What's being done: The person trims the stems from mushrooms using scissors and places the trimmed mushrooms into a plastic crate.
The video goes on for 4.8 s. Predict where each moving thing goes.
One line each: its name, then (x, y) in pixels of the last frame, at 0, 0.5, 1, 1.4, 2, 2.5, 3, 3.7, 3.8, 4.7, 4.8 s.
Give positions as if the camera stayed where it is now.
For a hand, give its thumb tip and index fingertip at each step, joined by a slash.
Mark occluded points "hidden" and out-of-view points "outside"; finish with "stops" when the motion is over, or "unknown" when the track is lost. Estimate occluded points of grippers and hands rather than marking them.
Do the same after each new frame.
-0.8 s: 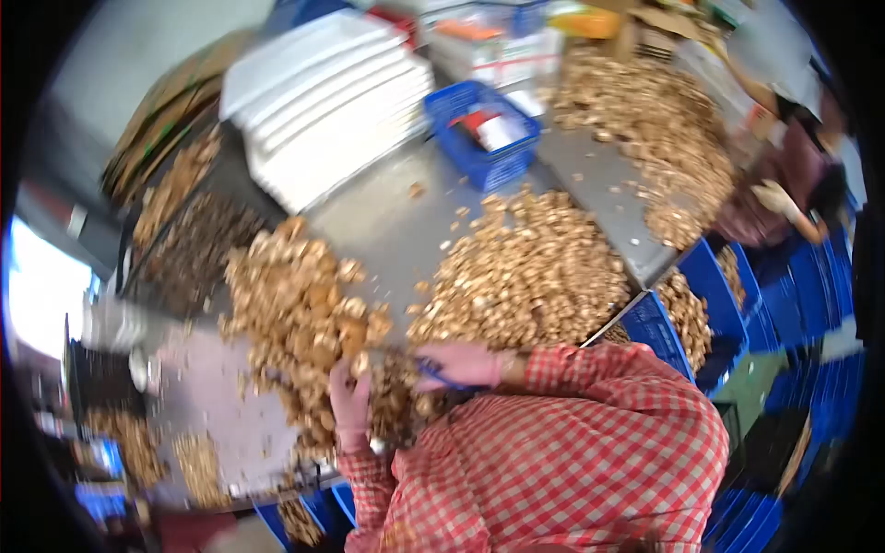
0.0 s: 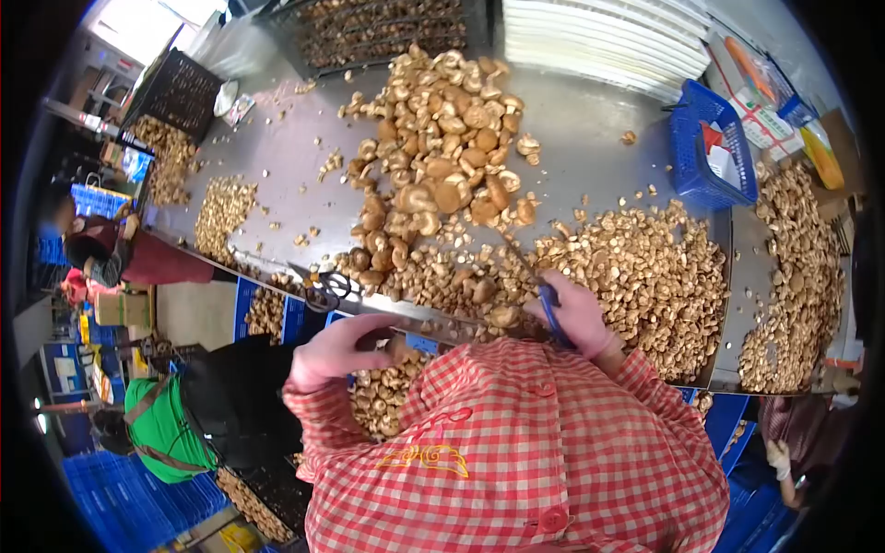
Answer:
blue-handled scissors: (541, 288) (522, 296) (527, 308) (531, 303) (515, 298) (504, 301) (533, 284) (535, 298) (519, 304) (533, 287) (541, 281)
small tan mushroom: (483, 290) (483, 290) (473, 285) (453, 263) (466, 278) (449, 277) (397, 351) hidden hidden hidden hidden
large brown mushroom: (503, 317) (503, 317) (503, 317) (503, 317) (503, 317) (503, 317) (503, 317) (476, 288) (457, 279) (517, 329) (517, 329)
left hand: (388, 359)/(392, 320) (459, 285)/(467, 243) (471, 300)/(469, 271) (448, 271)/(455, 255) (479, 277)/(462, 257) (458, 292)/(444, 266) (402, 373)/(403, 337) (484, 297)/(465, 274) (464, 291)/(443, 269) (459, 215)/(461, 194) (456, 214)/(456, 198)
right hand: (524, 309)/(538, 280) (528, 312)/(538, 293) (529, 329)/(539, 302) (526, 331)/(533, 294) (501, 327)/(516, 289) (497, 334)/(503, 282) (517, 311)/(530, 275) (525, 323)/(537, 280) (510, 337)/(518, 287) (517, 312)/(532, 267) (527, 305)/(543, 268)

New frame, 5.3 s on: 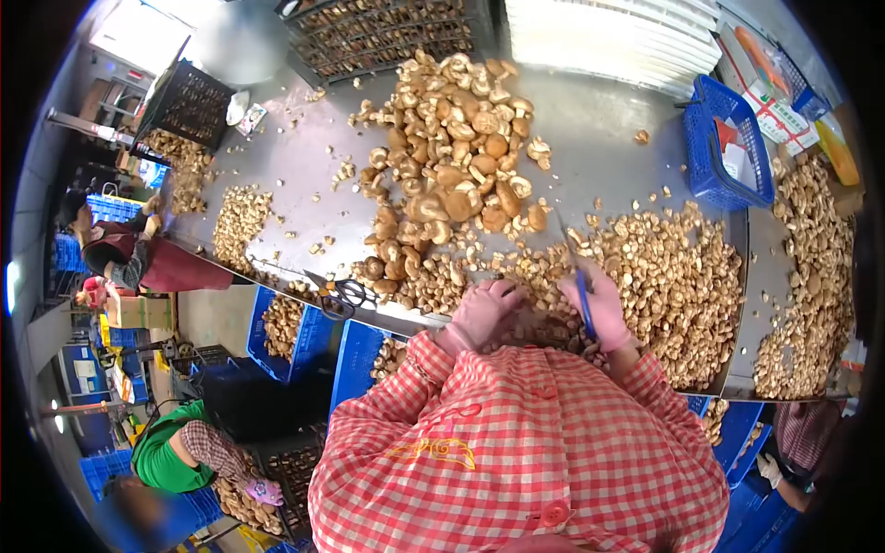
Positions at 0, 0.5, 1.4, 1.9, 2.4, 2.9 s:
blue-handled scissors: (578, 272) (599, 258) (595, 252) (592, 256) (551, 301) (519, 310)
large brown mushroom: (468, 194) outside hidden hidden hidden hidden
heap of whole mushrooms: (445, 166) (445, 166) (461, 167) (460, 226) stops
brown mushroom with pale stem: hidden hidden hidden hidden (454, 270) (460, 296)
left hand: (513, 316)/(523, 294) outside (495, 162)/(490, 145) (477, 253)/(480, 231) (455, 279)/(454, 243) (476, 317)/(438, 269)
right hand: (561, 284)/(570, 263) (588, 256)/(585, 251) (588, 256)/(579, 248) (584, 255)/(576, 248) (535, 322)/(544, 282) (522, 343)/(518, 301)

